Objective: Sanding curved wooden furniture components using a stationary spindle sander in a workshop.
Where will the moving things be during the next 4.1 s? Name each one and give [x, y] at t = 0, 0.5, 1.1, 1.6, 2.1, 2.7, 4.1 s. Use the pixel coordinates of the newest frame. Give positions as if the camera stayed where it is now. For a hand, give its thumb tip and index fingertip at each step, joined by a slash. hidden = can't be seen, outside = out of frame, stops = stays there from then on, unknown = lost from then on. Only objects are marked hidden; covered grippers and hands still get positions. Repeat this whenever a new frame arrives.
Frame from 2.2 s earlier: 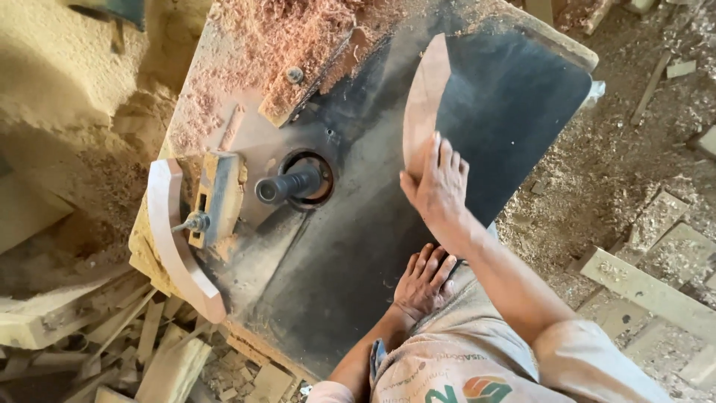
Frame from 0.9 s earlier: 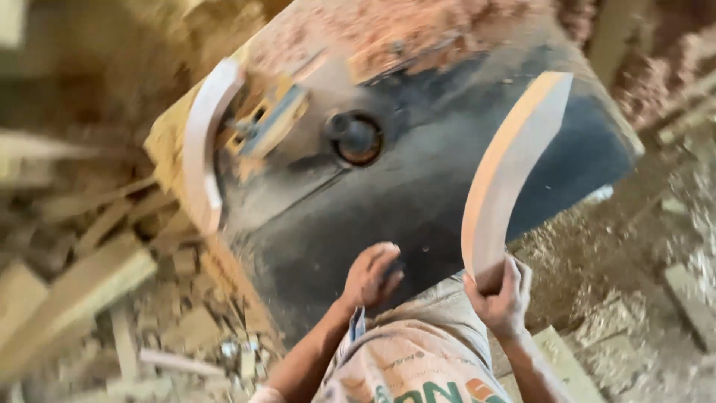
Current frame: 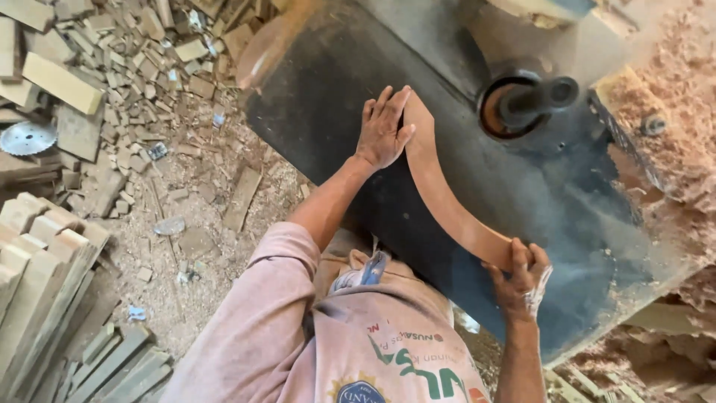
curved wooden piece: [444, 208] [507, 205] [520, 191] [524, 187] [527, 186] [526, 180] [524, 168]
left hand: [415, 126]/[408, 91] [465, 137]/[453, 103] [475, 119]/[464, 88] [479, 116]/[467, 84] [481, 112]/[471, 79] [481, 105]/[471, 73] [478, 96]/[469, 64]
right hand: [486, 264]/[516, 240] [563, 262]/[603, 233] [584, 241]/[625, 217] [587, 239]/[627, 215] [587, 237]/[630, 214] [584, 232]/[627, 208] [583, 223]/[625, 198]

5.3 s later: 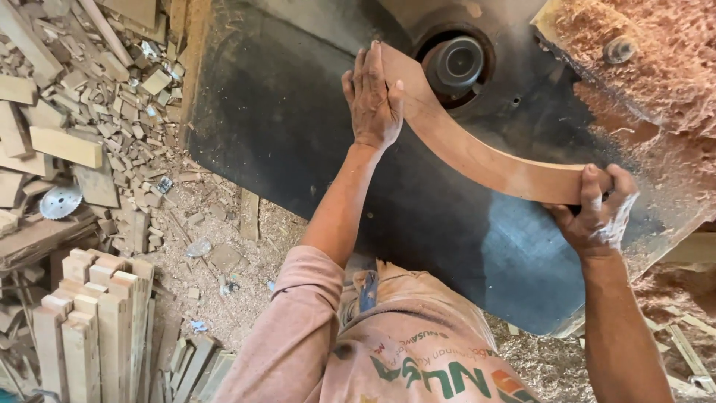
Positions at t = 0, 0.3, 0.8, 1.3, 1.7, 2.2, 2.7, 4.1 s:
curved wooden piece: [470, 157] [468, 152] [462, 139] [459, 132] [456, 127] [449, 120] [439, 112] [394, 243]
left hand: [396, 82]/[377, 48] [394, 77]/[375, 42] [387, 64]/[366, 29] [382, 57]/[361, 20] [377, 51]/[356, 16] [370, 46]/[349, 9] [362, 37]/[340, 0] [320, 197]/[263, 177]
right hand: [547, 197]/[590, 169] [545, 193]/[589, 161] [539, 181]/[583, 149] [536, 176]/[577, 139] [533, 173]/[574, 133] [525, 167]/[567, 126] [520, 162]/[558, 119] [479, 252]/[498, 235]

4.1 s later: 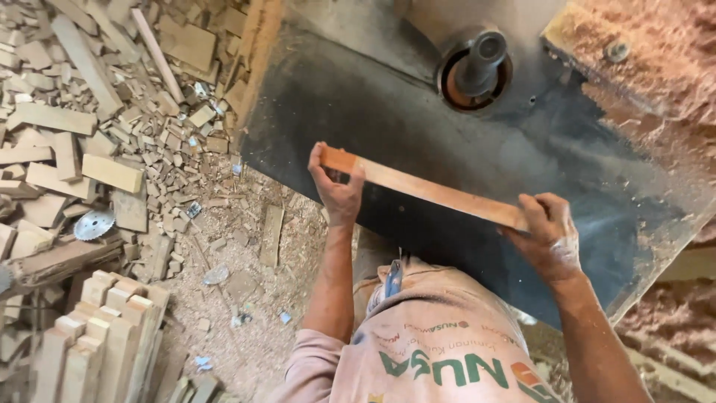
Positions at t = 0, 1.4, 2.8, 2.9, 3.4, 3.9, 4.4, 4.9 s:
curved wooden piece: [431, 193] [173, 132] outside outside outside outside [235, 34] [191, 116]
curved wooden piece with pale edge: hidden outside outside outside outside outside [229, 20] [192, 102]
left hand: [362, 166]/[316, 146] [237, 167]/[210, 147] outside outside outside outside [231, 95]/[209, 55] [189, 159]/[165, 129]
right hand: [505, 224]/[521, 201] [343, 191]/[351, 169] [339, 127]/[352, 115] [338, 126]/[353, 116] [341, 128]/[354, 116] [338, 126]/[351, 114] [328, 125]/[339, 112] [296, 112]/[308, 85]

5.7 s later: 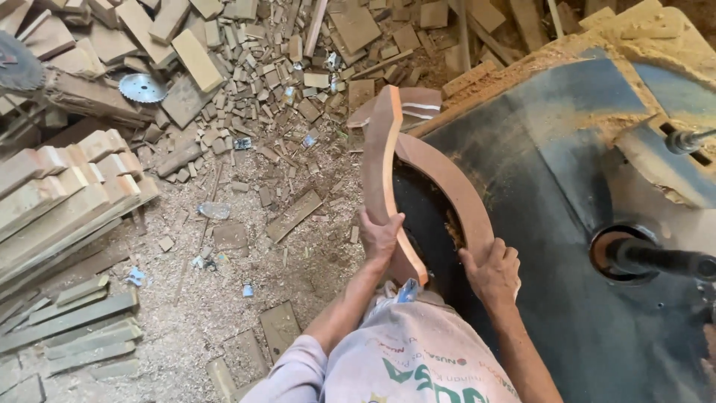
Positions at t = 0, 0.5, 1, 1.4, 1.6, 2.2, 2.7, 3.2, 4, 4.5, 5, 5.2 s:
curved wooden piece: [378, 179] [426, 202] [455, 202] [446, 205] [446, 203] [446, 203] [446, 196] [455, 194] [457, 169] [455, 172] [451, 182] [446, 192]
curved wooden piece with pale edge: [456, 188] [491, 198] [510, 200] [458, 196] [459, 193] [460, 196] [457, 191] [462, 192] [450, 181] [447, 182] [455, 183] [454, 187]
left hand: [404, 213]/[365, 204] [431, 224]/[446, 229] [470, 250]/[451, 253] [395, 187]/[415, 141] [398, 176]/[412, 144] [397, 170]/[407, 146] [395, 167]/[403, 144] [397, 159]/[401, 143] [461, 148]/[461, 143] [402, 155]/[408, 127] [384, 159]/[395, 138] [385, 164]/[394, 142]
right hand: [465, 249]/[495, 246] [494, 267]/[499, 274] [504, 276]/[534, 279] [469, 267]/[501, 258] [464, 268]/[504, 255] [461, 272]/[495, 266] [459, 263]/[495, 258] [466, 257]/[500, 257] [469, 254]/[506, 247] [467, 254]/[501, 250] [461, 255]/[496, 256] [461, 260]/[494, 261]

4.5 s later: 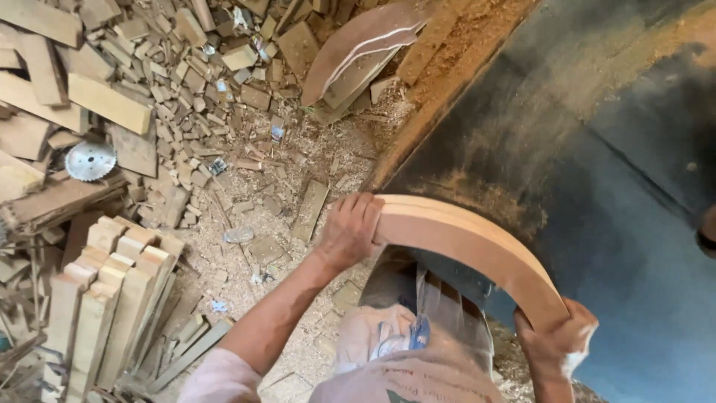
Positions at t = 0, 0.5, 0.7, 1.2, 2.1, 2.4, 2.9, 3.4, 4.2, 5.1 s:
curved wooden piece: [468, 216] [471, 246] [470, 264] [466, 279] [448, 276] [454, 274] [456, 280] [441, 282] [451, 277] [463, 270]
curved wooden piece with pale edge: [463, 240] [478, 232] [482, 231] [483, 233] [471, 225] [476, 226] [478, 231] [595, 92] [591, 77] [565, 26]
left hand: [390, 233]/[379, 200] [370, 239]/[369, 218] [374, 243]/[372, 223] [374, 256]/[373, 236] [368, 261]/[367, 239] [375, 259]/[368, 239] [378, 261]/[357, 221] [382, 279]/[350, 258] [555, 202]/[514, 151] [394, 277]/[376, 256]
right hand: [521, 313]/[566, 304] [516, 331]/[562, 323] [517, 342]/[561, 335] [514, 338]/[562, 346] [508, 339]/[555, 350] [511, 335]/[558, 345] [509, 339]/[561, 340] [542, 240]/[586, 255] [529, 198]/[470, 206] [502, 307]/[549, 299]

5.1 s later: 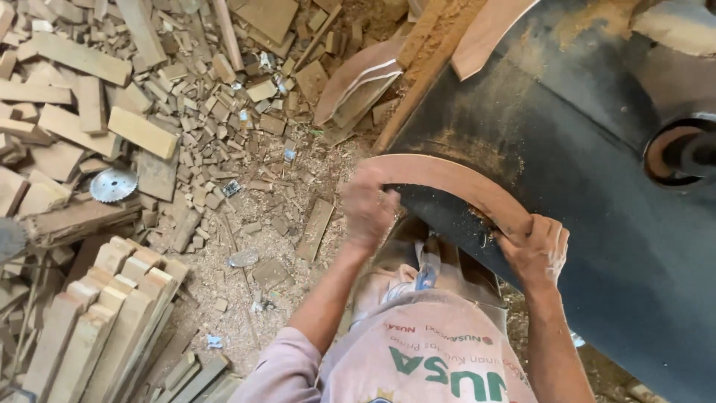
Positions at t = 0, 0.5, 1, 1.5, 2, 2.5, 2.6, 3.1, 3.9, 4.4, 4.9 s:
curved wooden piece: [456, 179] [458, 190] [485, 242] [563, 273] [629, 276] [638, 281] [638, 281] [645, 273] [709, 256] [708, 206] [701, 187]
left hand: [400, 190]/[385, 167] [422, 194]/[387, 161] [502, 263]/[527, 250] [528, 268]/[538, 258] [614, 318]/[589, 314] [634, 377]/[668, 349] outside/[642, 385] [565, 261]/[581, 226] [627, 244]/[646, 200] [630, 201]/[627, 159] [625, 183]/[622, 141]
right hand: [495, 237]/[533, 220] [499, 253]/[537, 233] [531, 328]/[556, 279] [611, 337]/[652, 305] [680, 352]/[698, 340] [685, 387]/outside [675, 383]/outside [671, 350]/outside outside outside outside

